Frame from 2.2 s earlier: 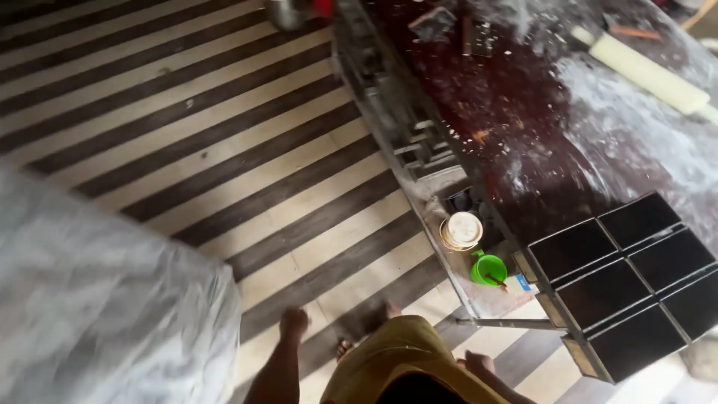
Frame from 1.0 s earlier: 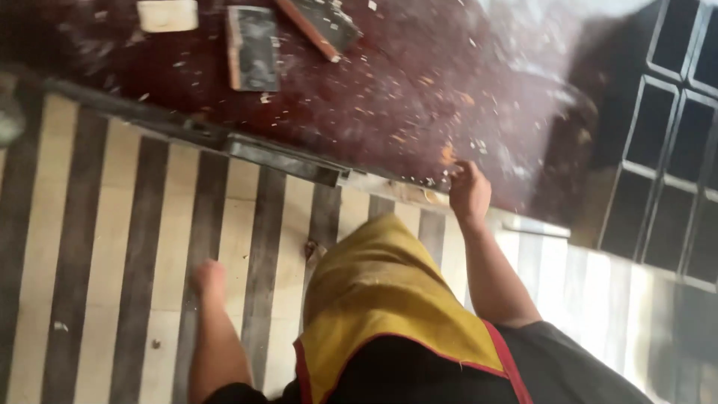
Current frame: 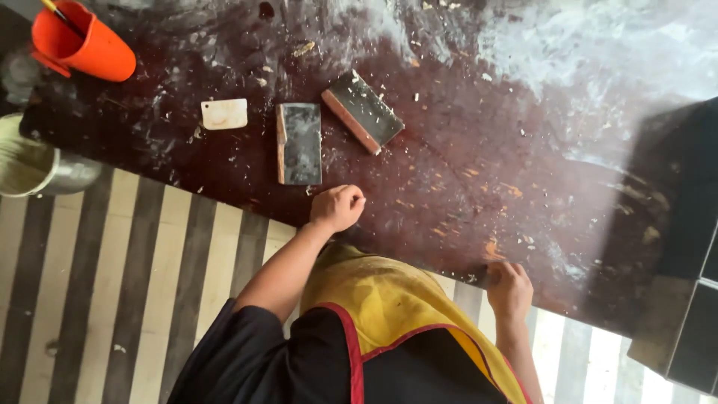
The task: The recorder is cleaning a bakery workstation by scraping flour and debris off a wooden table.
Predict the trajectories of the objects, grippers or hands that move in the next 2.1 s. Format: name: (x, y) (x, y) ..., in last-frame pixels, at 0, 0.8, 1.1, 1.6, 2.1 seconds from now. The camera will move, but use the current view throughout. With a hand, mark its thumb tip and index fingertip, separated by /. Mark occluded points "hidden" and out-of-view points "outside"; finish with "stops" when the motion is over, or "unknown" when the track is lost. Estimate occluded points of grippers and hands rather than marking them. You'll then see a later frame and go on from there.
left hand: (364, 202)/(362, 199) (376, 193)/(361, 163) (377, 192)/(364, 162) (378, 190)/(364, 161) (384, 182)/(367, 155)
right hand: (494, 267)/(491, 261) (396, 97)/(397, 92) (356, 77)/(355, 68) (439, 4)/(441, 2) (469, 15)/(464, 19)

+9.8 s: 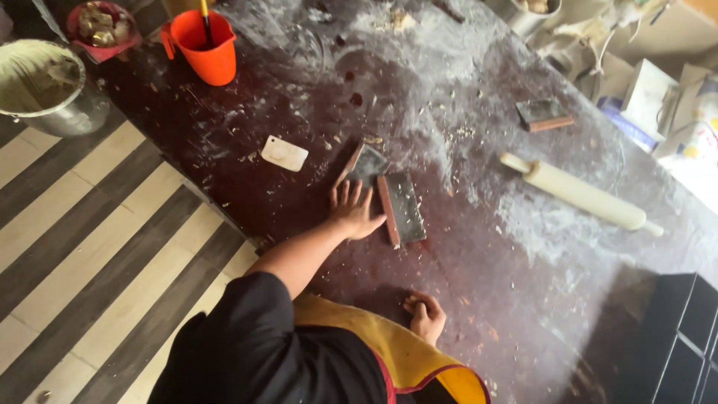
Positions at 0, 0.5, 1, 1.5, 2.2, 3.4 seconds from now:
metal bench scraper with worn wooden handle: (361, 172) (353, 175) (301, 143) (271, 136) stops
metal bench scraper with reddish wooden handle: (401, 209) (389, 201) (324, 153) (294, 139) stops
white plastic dough scraper: (284, 154) (284, 154) (264, 145) (236, 136) stops
left hand: (383, 222)/(371, 189) (388, 218)/(391, 209) (315, 172)/(319, 161) (392, 227)/(410, 245) (408, 243)/(426, 277) (427, 299)/(444, 272)
right hand: (419, 300)/(413, 294) (416, 296)/(410, 294) (439, 317)/(429, 300) (468, 314)/(443, 284) (464, 309)/(442, 284) (440, 299)/(450, 297)

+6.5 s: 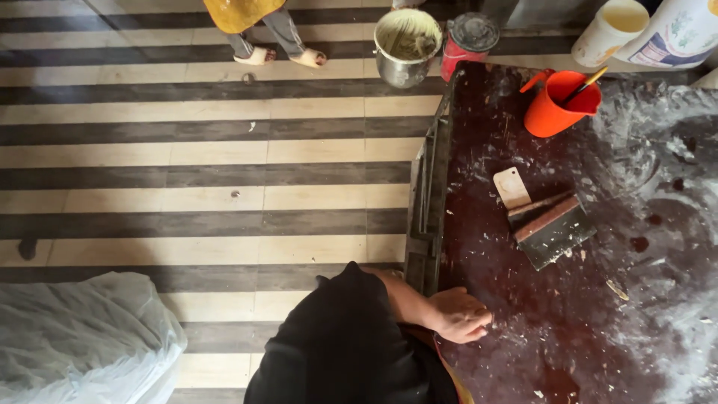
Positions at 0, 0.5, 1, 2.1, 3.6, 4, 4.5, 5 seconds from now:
left hand: (477, 332)/(473, 322) (474, 338)/(473, 328) (467, 332)/(465, 313) (486, 301)/(477, 301) (491, 316)/(480, 298) (486, 327)/(493, 315) (489, 362)/(495, 314) (462, 386)/(476, 337)

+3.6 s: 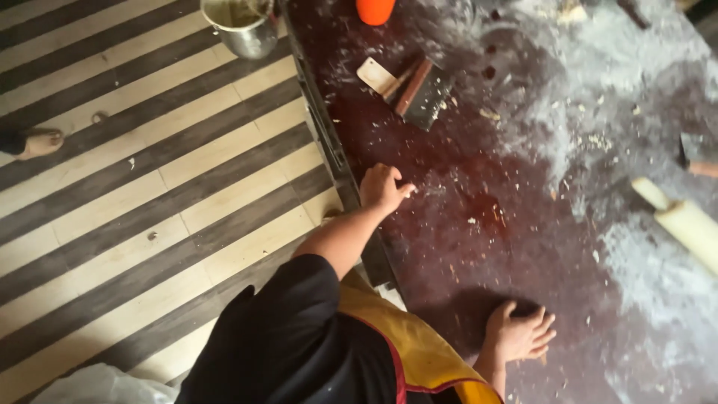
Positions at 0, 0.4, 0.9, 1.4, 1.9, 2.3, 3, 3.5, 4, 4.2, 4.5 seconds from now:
left hand: (412, 185)/(399, 176) (417, 200)/(418, 190) (427, 218)/(415, 183) (417, 249)/(411, 209) (426, 238)/(418, 198) (425, 229)/(416, 188) (422, 227)/(417, 191) (429, 244)/(431, 207) (429, 224)/(428, 192) (426, 224)/(429, 200) (419, 214)/(426, 204)
right hand: (513, 299)/(547, 304) (515, 303)/(547, 311) (514, 308)/(544, 315) stops

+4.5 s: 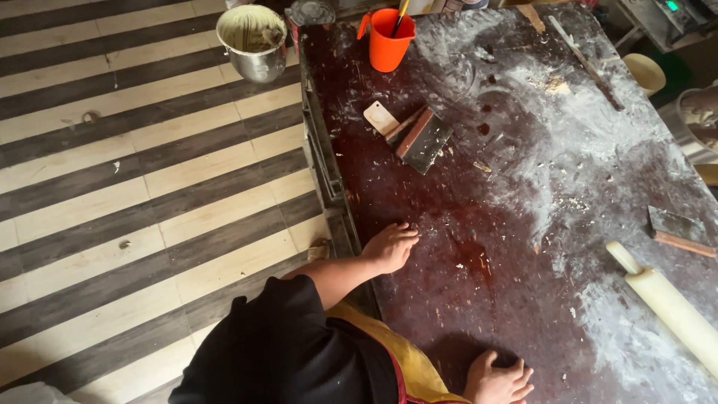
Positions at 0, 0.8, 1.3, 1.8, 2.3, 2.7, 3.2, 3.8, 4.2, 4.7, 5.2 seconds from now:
left hand: (410, 246)/(416, 237) (405, 239)/(412, 237) (406, 230)/(403, 234) (409, 223)/(404, 232) (415, 220)/(411, 212) (423, 271)/(422, 235) (443, 250)/(430, 213) (425, 245)/(417, 209) (421, 229)/(406, 194) (415, 289)/(415, 250) (417, 263)/(411, 227)

